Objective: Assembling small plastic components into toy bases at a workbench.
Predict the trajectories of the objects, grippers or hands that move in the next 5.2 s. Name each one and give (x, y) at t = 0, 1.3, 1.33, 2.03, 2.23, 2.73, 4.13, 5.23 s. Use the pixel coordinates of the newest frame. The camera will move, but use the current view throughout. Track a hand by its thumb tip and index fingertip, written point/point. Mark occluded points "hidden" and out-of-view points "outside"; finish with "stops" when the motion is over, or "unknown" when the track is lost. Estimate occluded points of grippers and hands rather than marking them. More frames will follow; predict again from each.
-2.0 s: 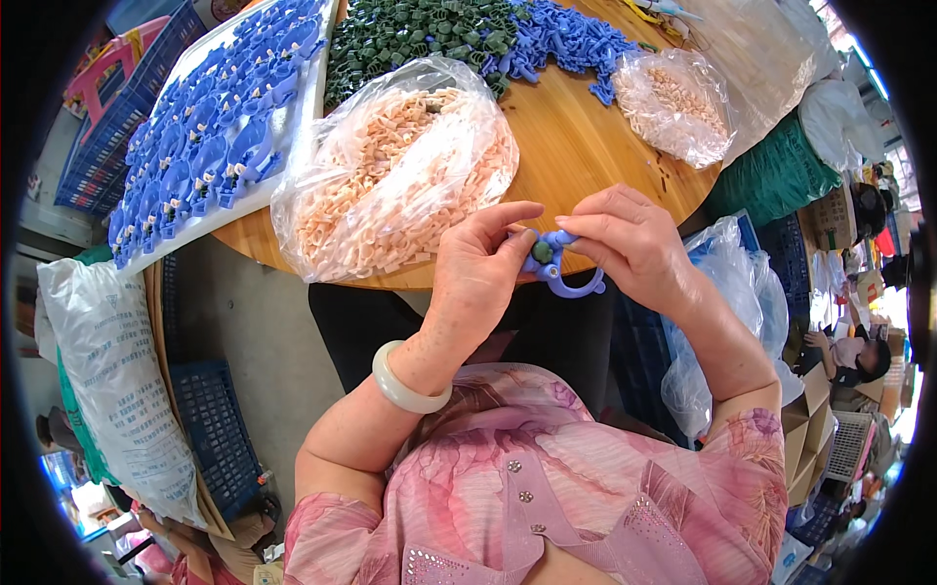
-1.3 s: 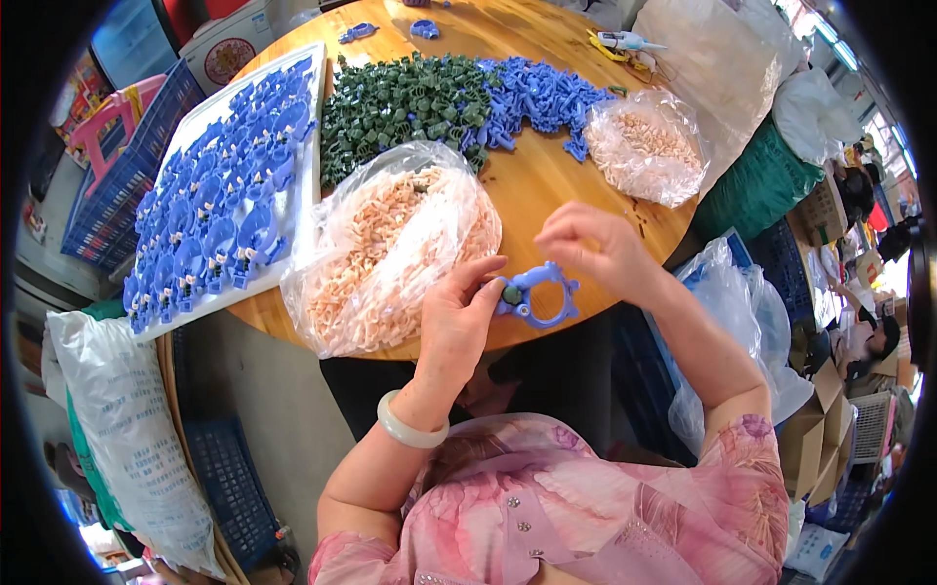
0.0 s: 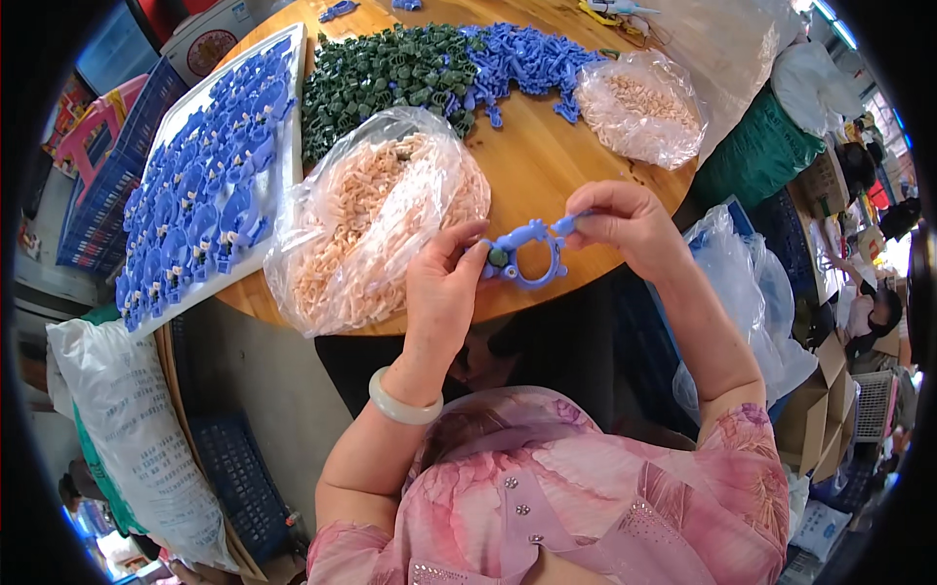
blue ring-shaped toy base with green insert: (527, 256) (512, 259) (511, 259) (511, 258) (512, 258) (512, 260) (514, 261) (553, 219)
small blue plastic clip: (580, 218) (530, 270) (529, 271) (529, 271) (530, 271) (530, 275) (531, 276) hidden
left hand: (481, 243)/(488, 224) (486, 240)/(488, 223) (485, 240)/(487, 223) (484, 239)/(487, 223) (487, 238)/(488, 220) (487, 238)/(487, 220) (493, 238)/(493, 222) (516, 253)/(517, 197)
right hand: (584, 220)/(574, 207) (537, 287)/(532, 262) (536, 288)/(532, 261) (535, 290)/(531, 262) (538, 287)/(532, 256) (535, 287)/(529, 263) (533, 288)/(528, 266) (585, 236)/(585, 225)

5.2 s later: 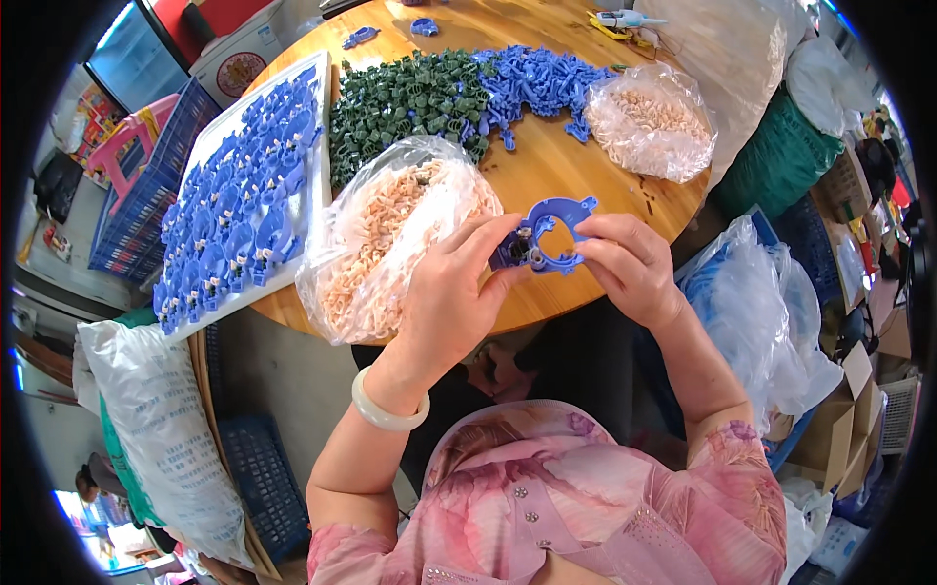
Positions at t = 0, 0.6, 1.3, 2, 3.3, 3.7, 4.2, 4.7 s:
blue ring-shaped toy base with green insert: (546, 238) (393, 140) (218, 122) (233, 127) stops
left hand: (519, 270)/(517, 218) (378, 189)/(358, 137) (223, 128)/(213, 129) (237, 128)/(223, 133) (475, 328)/(490, 298) (473, 337)/(489, 309) (468, 343)/(489, 309) (248, 321)/(242, 301)
right hand: (588, 252)/(585, 242) (576, 250)/(567, 212) (576, 272)/(568, 262) unknown

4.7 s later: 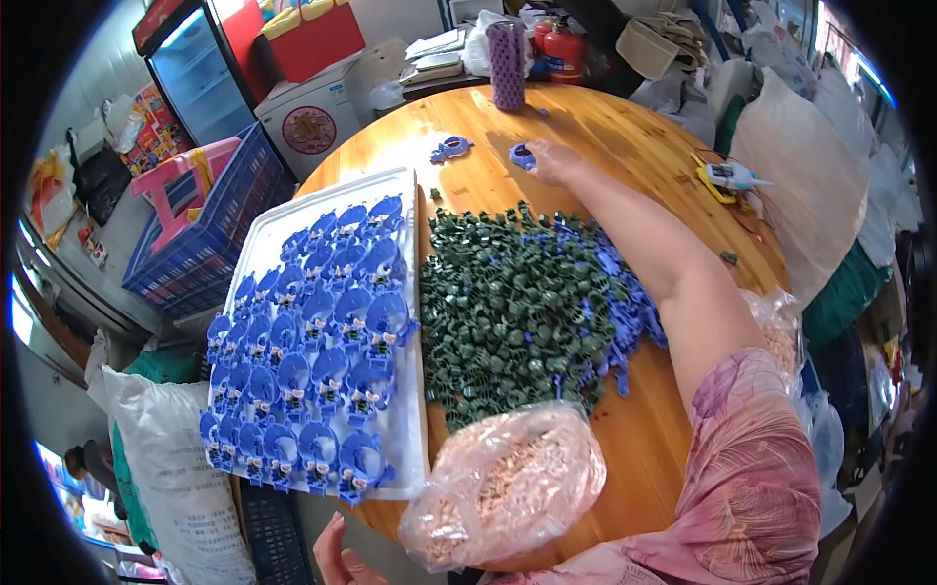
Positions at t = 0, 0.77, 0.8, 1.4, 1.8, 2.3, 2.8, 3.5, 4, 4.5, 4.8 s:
blue ring-shaped toy base: (523, 156) (462, 142) (459, 141) (460, 179) (536, 188) (521, 184) (544, 286) (335, 516) (313, 518) (393, 542) (501, 539)
blue ring-shaped toy base: (451, 149) (444, 149) (444, 148) (462, 189) (508, 205) (508, 205) (508, 205) (494, 211) (515, 202) (535, 268) (554, 304)
left hand: (349, 554)/(337, 527) (350, 541)/(356, 520) (354, 539)/(357, 519) (363, 535)/(358, 520) (369, 528)/(365, 515) (365, 519)/(361, 506) (330, 548)/(336, 542) (289, 546)/(307, 461) (274, 542)/(290, 479) (348, 547)/(379, 487) (423, 525)/(502, 493)
right hand: (531, 172)/(527, 154) (471, 150)/(465, 138) (467, 148)/(461, 136) (477, 177)/(476, 173) (539, 169)/(535, 169) (516, 174)/(514, 175) (562, 209)/(543, 229) (506, 229)/(496, 226) (524, 204)/(527, 206) (561, 271)/(545, 267) (592, 339)/(574, 318)

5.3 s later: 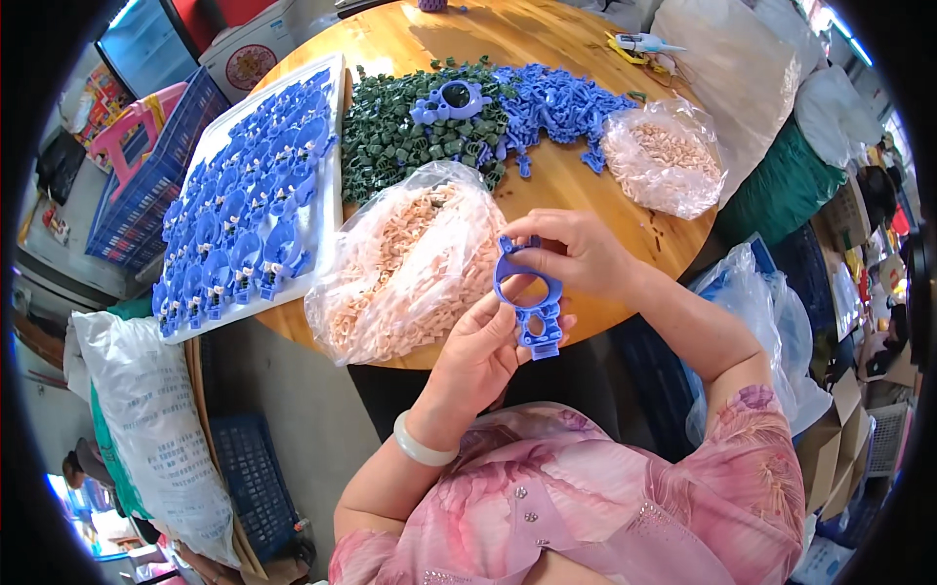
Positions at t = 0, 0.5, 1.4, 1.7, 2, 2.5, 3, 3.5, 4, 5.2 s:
blue ring-shaped toy base: (530, 292) (511, 289) (504, 288) (498, 283) (493, 282) (495, 290) (500, 294) (468, 351) (467, 347) (464, 322)
small dark green plastic part: hidden hidden (530, 197) (532, 228) (518, 309) (516, 318) (514, 325) (481, 383) (479, 376) (491, 333)
left hand: (508, 302)/(537, 275) (490, 301)/(511, 271) (484, 302)/(509, 273) (485, 299)/(500, 264) (495, 310)/(493, 264) (501, 322)/(494, 268) (487, 317)/(497, 273) (454, 383)/(469, 327) (452, 377)/(471, 325) (482, 355)/(456, 292)
right hand: (518, 257)/(506, 233) (510, 176)/(502, 162) (536, 204)/(539, 193) (542, 236)/(545, 228) (531, 324)/(530, 311) (530, 330)/(527, 318) (534, 323)/(526, 309) (413, 229)/(408, 224) (408, 230)/(396, 225) (510, 340)/(507, 331)

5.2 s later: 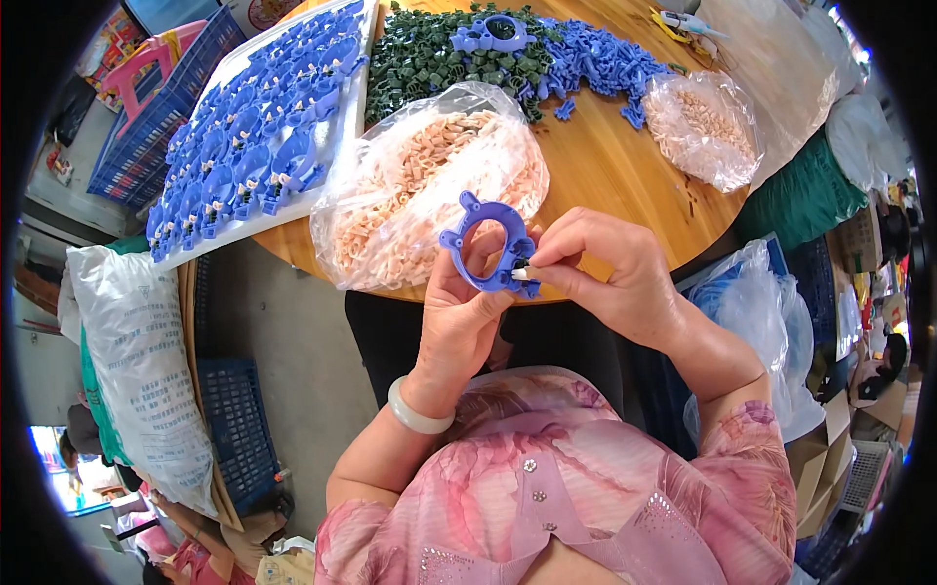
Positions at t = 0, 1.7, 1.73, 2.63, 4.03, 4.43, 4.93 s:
blue ring-shaped toy base: (492, 249) (504, 268) (505, 269) (569, 262) (583, 215) (578, 221) (585, 226)
small dark green plastic part: (521, 265) (530, 268) (531, 268) (570, 299) (591, 249) (599, 252) (605, 250)
small peach plastic part: (521, 273) (523, 290) (524, 291) (555, 286) (577, 238) (585, 250) (595, 258)
small peach plastic part: hidden hidden hidden hidden (666, 161) (614, 229) (607, 233)
left hand: (510, 287)/(485, 216) (535, 309)/(493, 222) (535, 308)/(493, 223) (539, 277)/(581, 243) (569, 229)/(582, 198) (579, 251)/(574, 198) (594, 265)/(577, 201)
right hand: (543, 274)/(543, 262) (540, 291)/(540, 279) (540, 291)/(541, 281) (587, 223)/(575, 193) (679, 153)/(669, 149) (629, 236)/(633, 224) (619, 248)/(620, 238)

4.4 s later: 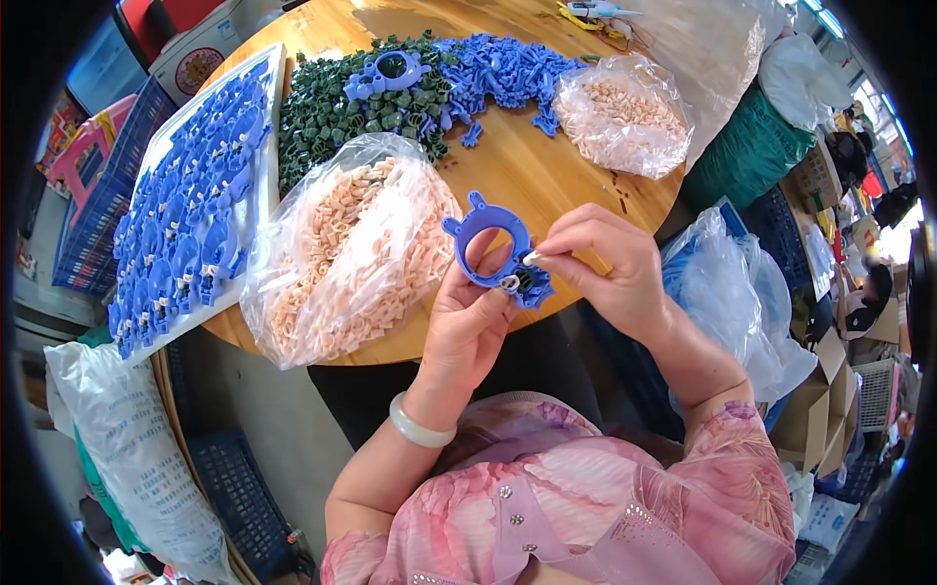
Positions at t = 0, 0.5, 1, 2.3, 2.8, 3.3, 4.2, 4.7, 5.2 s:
blue ring-shaped toy base: (496, 254) (502, 260) (514, 273) (515, 272) (532, 265) (537, 251) (529, 272) stops
small dark green plastic part: (524, 281) (529, 279) (535, 287) (534, 307) (532, 300) (522, 293) (504, 282) (503, 272) (505, 270)
small peach plastic part: (509, 282) (519, 290) (529, 302) (522, 303) (517, 286) hidden hidden hidden hidden
small peach plastic part: (531, 257) (527, 262) (534, 272) (541, 288) (547, 286) hidden hidden hidden hidden
small blue plastic clip: (471, 135) (471, 135) (471, 135) (471, 135) (471, 135) (471, 135) (471, 135) (478, 139) (531, 206)
left hand: (501, 287)/(491, 229) (517, 300)/(492, 233) (529, 314)/(495, 239) (516, 311)/(507, 244) (508, 314)/(481, 259) (538, 325)/(561, 294) (490, 272)/(493, 243) (487, 261)/(493, 237) (487, 257)/(495, 234)
right hand: (549, 260)/(551, 248) (542, 274)/(541, 265) (542, 280)/(552, 276) (551, 275)/(556, 253) (539, 224)/(532, 211) (545, 225)/(536, 218) (543, 245)/(554, 253) (479, 150)/(480, 135) (540, 203)/(521, 193)

